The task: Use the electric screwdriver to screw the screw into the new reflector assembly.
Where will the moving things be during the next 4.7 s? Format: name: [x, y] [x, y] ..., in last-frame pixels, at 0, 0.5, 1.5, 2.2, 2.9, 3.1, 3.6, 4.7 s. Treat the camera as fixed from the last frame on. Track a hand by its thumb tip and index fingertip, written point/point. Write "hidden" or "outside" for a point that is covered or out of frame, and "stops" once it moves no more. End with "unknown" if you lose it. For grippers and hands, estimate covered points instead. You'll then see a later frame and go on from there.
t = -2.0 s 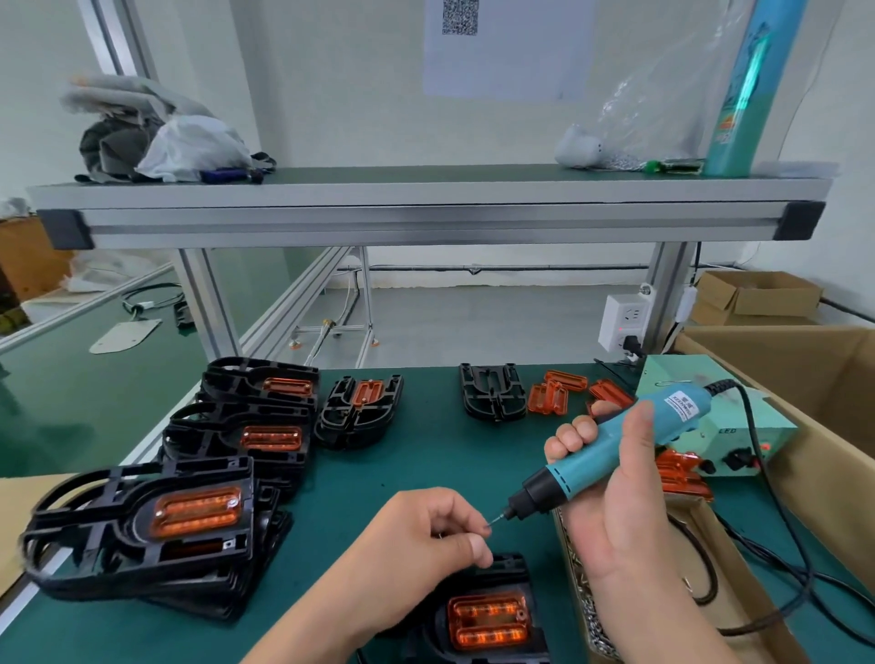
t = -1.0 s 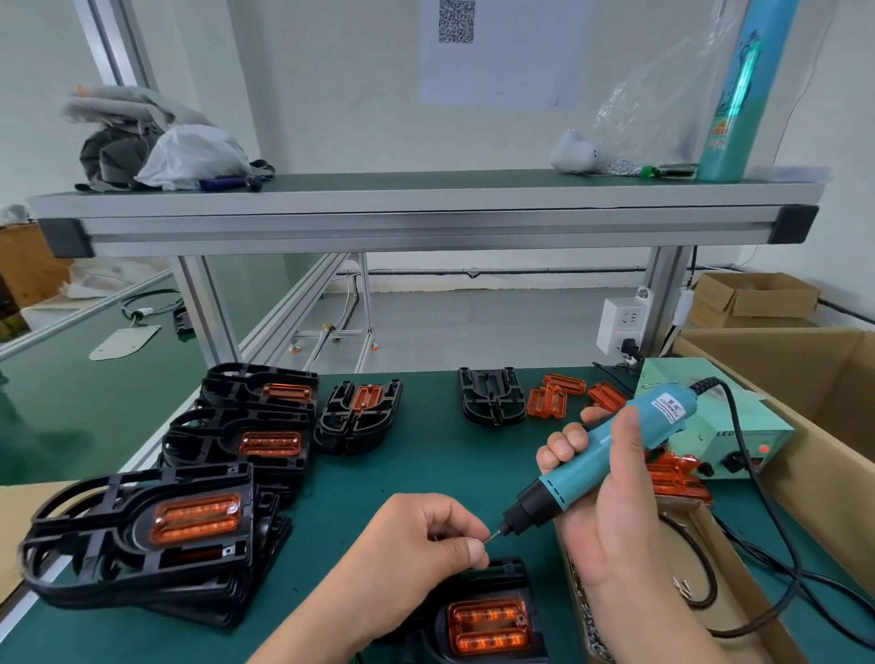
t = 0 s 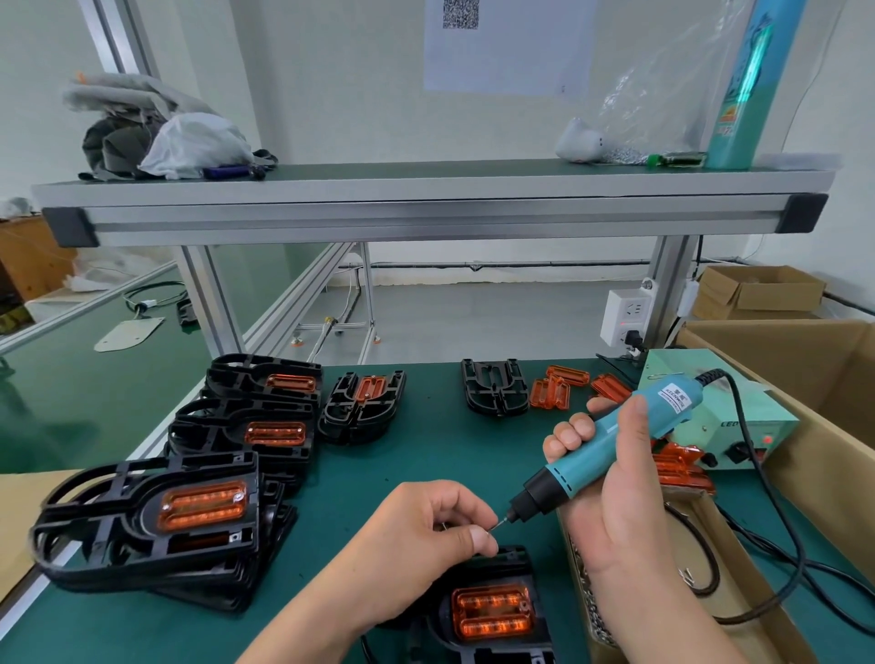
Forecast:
teal electric screwdriver: [606, 448] [606, 446] [612, 444] [623, 458] [634, 458] [629, 460] [627, 462] [601, 450]
black base with orange reflector: [474, 616] [474, 616] [474, 616] [474, 616] [474, 616] [474, 616] [474, 616] [472, 639]
small silver screw: [491, 530] [492, 529] [498, 528] [522, 561] [515, 556] [517, 555] [518, 557] [530, 595]
left hand: [487, 532]/[496, 521] [486, 530]/[494, 514] [490, 532]/[490, 545] [515, 569]/[512, 577] [504, 549]/[509, 554] [511, 561]/[506, 570] [512, 566]/[510, 576] [497, 579]/[475, 533]
right hand: [632, 395]/[592, 406] [630, 394]/[589, 405] [623, 388]/[591, 405] [617, 404]/[597, 417] [639, 402]/[614, 416] [631, 403]/[608, 418] [625, 408]/[604, 422] [574, 425]/[561, 434]

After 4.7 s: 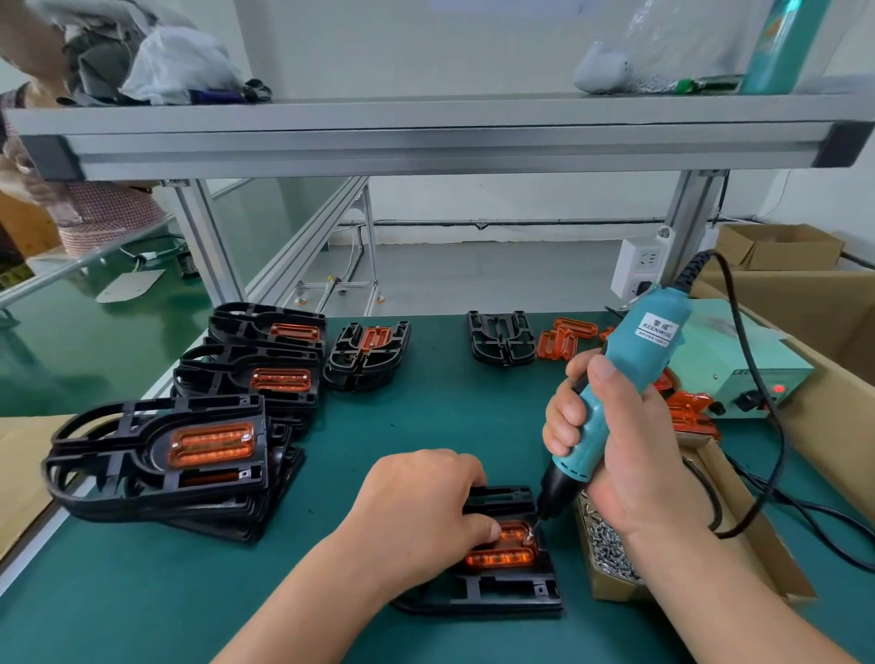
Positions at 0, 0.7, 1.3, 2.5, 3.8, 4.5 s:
teal electric screwdriver: [612, 390] [573, 390] [554, 387] [582, 399] [635, 405] [649, 402]
left hand: [501, 516]/[480, 474] [499, 515]/[471, 485] [500, 513]/[475, 482] [502, 513]/[470, 487] [488, 471]/[488, 473] [501, 500]/[517, 497]
right hand: [586, 365]/[571, 375] [527, 393]/[508, 398] [503, 400]/[501, 411] [530, 427]/[517, 419] [627, 362]/[610, 370] [649, 354]/[630, 366]

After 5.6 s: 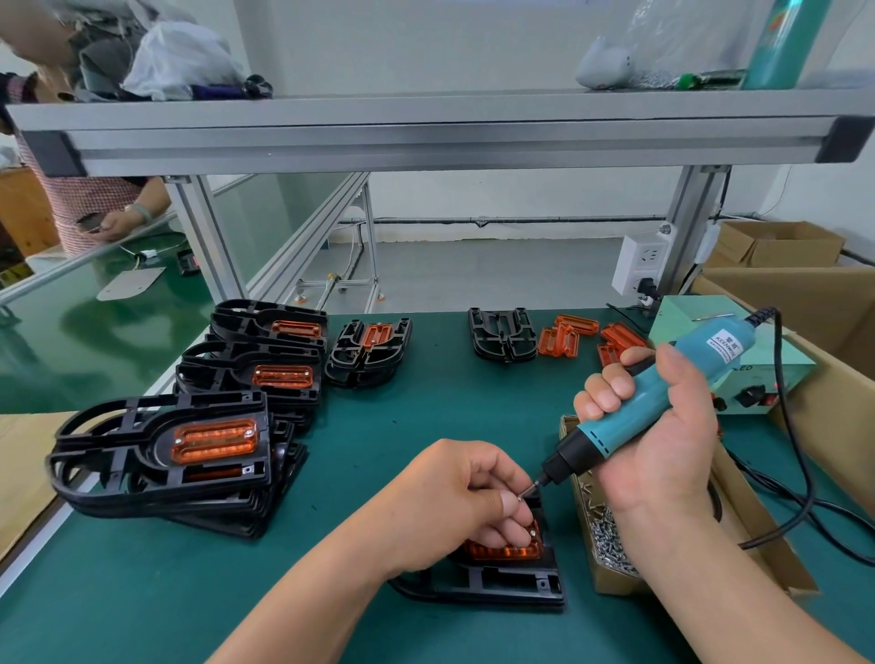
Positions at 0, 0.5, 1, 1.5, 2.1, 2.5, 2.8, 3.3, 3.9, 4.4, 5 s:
teal electric screwdriver: [647, 401] [646, 402] [641, 402] [633, 403] [629, 403] [629, 404] [627, 407] [628, 407] [616, 405] [588, 397] [556, 391]
small silver screw: [522, 497] [520, 499] [521, 499] [520, 504] [519, 505] [518, 507] [521, 507] [522, 500] [497, 518] [476, 525] [471, 530]
left hand: [503, 497]/[521, 494] [500, 497]/[521, 494] [503, 499]/[522, 494] [499, 502]/[522, 486] [503, 505]/[523, 492] [504, 506]/[523, 491] [509, 507]/[529, 487] [509, 494]/[518, 473] [464, 506]/[468, 472] stops
right hand: [646, 351]/[625, 361] [646, 352]/[626, 362] [638, 353]/[619, 364] [627, 352]/[609, 365] [624, 352]/[606, 366] [626, 351]/[606, 367] [623, 353]/[603, 367] [625, 352]/[605, 367] [607, 353]/[589, 369] [559, 360]/[549, 378] [509, 378]/[509, 391]

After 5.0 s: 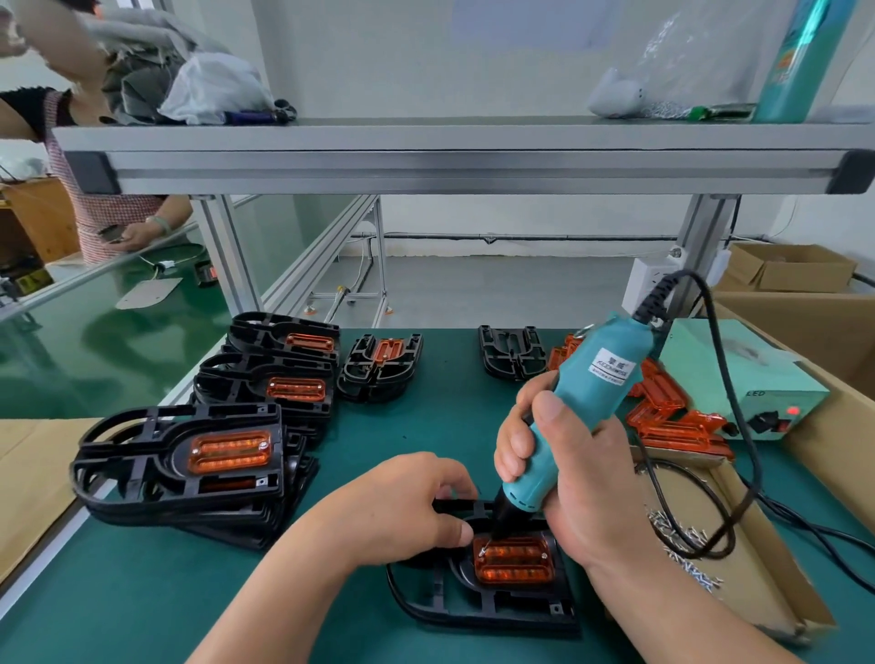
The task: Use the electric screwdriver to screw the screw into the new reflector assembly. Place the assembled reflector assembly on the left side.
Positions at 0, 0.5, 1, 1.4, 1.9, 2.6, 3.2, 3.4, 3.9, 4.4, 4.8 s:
teal electric screwdriver: [570, 413] [493, 420] [498, 414] [494, 424] [511, 424] [690, 391] [693, 398] [691, 397] [687, 400] [698, 406] [690, 408]
black base with orange reflector: [485, 571] [482, 573] [483, 573] [482, 573] [482, 575] [486, 572] [396, 450] [387, 460] [362, 453] [359, 461] [359, 461]
left hand: [470, 529]/[477, 491] [468, 529]/[468, 507] [470, 530]/[470, 507] [465, 530]/[463, 508] [470, 530]/[469, 509] [508, 571]/[505, 482] [445, 455]/[382, 447] [442, 461]/[398, 435] [421, 444]/[395, 418] [532, 399]/[518, 384] [532, 386]/[518, 356]
right hand: [523, 399]/[523, 412] [442, 424]/[448, 441] [447, 423]/[460, 445] [439, 438]/[464, 469] [457, 424]/[456, 438] [679, 343]/[660, 363] [685, 350]/[670, 365] [682, 352]/[668, 366] [678, 354]/[665, 368] [694, 355]/[679, 370] [685, 358]/[671, 373]

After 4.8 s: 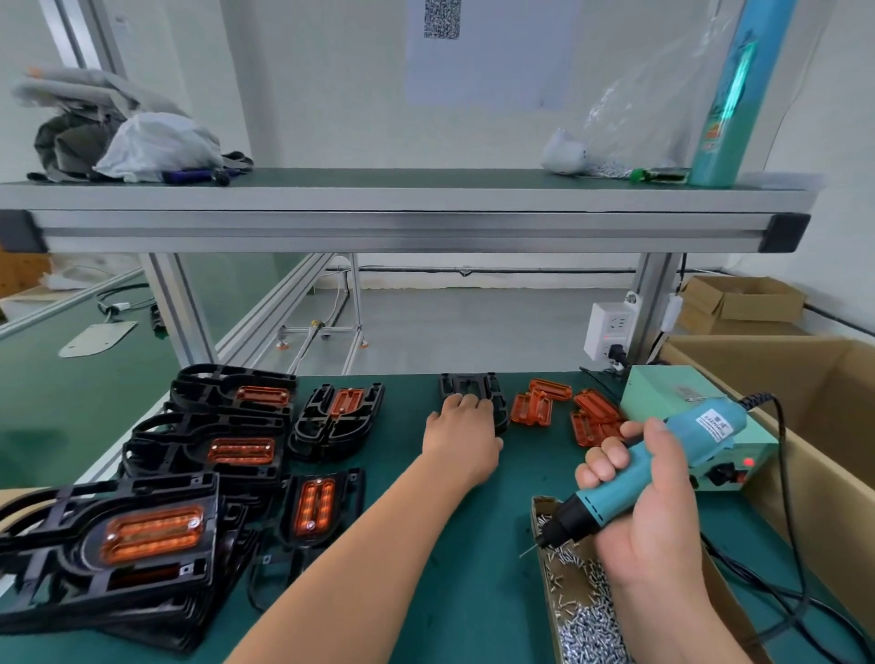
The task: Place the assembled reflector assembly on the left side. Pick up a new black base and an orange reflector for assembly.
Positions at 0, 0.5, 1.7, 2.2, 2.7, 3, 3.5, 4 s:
black plastic base: [473, 393] [446, 525] outside [478, 617] stops
orange reflector: [522, 408] [522, 408] [522, 408] [522, 408] [526, 408] [535, 411] [539, 429] [497, 449]
orange reflector: [541, 409] [541, 409] [541, 409] [541, 409] [545, 411] [547, 411] [551, 423] [527, 447]
left hand: [495, 438]/[481, 405] [507, 566]/[464, 537] [480, 592]/[475, 566] [494, 458]/[497, 467] [539, 409]/[535, 392] [545, 423]/[541, 427] [539, 433]/[544, 428] [478, 459]/[498, 441]

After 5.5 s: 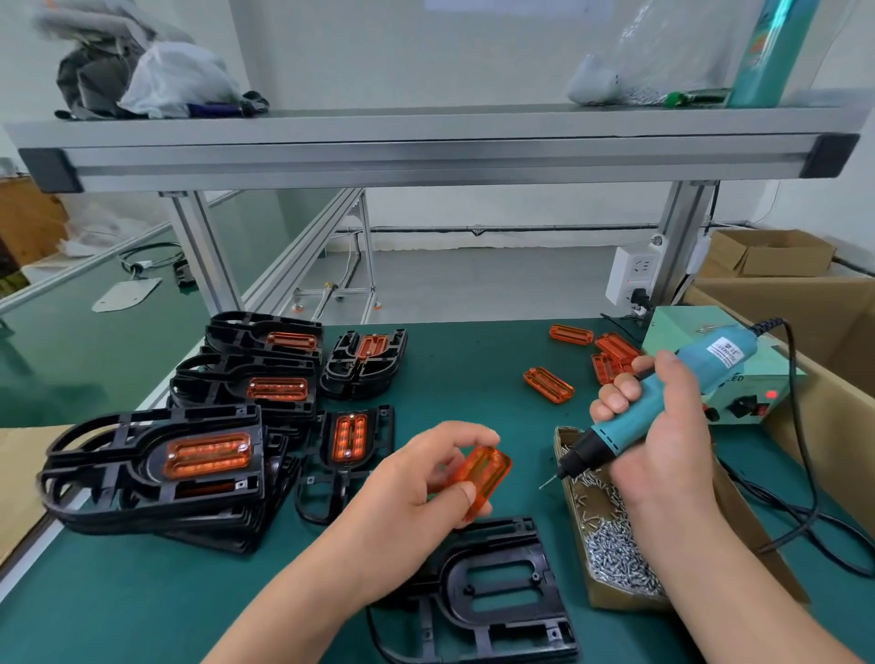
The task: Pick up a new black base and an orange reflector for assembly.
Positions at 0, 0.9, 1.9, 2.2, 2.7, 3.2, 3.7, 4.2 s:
teal electric screwdriver: [658, 401] [658, 401] [655, 401] [653, 401] [683, 394] [721, 392] [700, 378] [706, 386]
black plastic base: [479, 597] [479, 597] [479, 597] [491, 611] [490, 605] [445, 559] stops
orange reflector: [477, 482] [507, 558] [509, 583] [511, 581] [517, 576] hidden hidden hidden
left hand: [464, 487]/[491, 443] [505, 543]/[505, 514] [502, 536]/[498, 529] [508, 580]/[510, 554] [514, 565]/[514, 544] [630, 546]/[617, 536] [609, 533]/[602, 534] [615, 521]/[623, 513]
right hand: [649, 353]/[636, 370] [645, 352]/[633, 369] [640, 352]/[629, 368] [641, 354]/[629, 368] [679, 346]/[667, 362] [719, 347]/[703, 365] [692, 332]/[683, 353] [697, 343]/[688, 363]

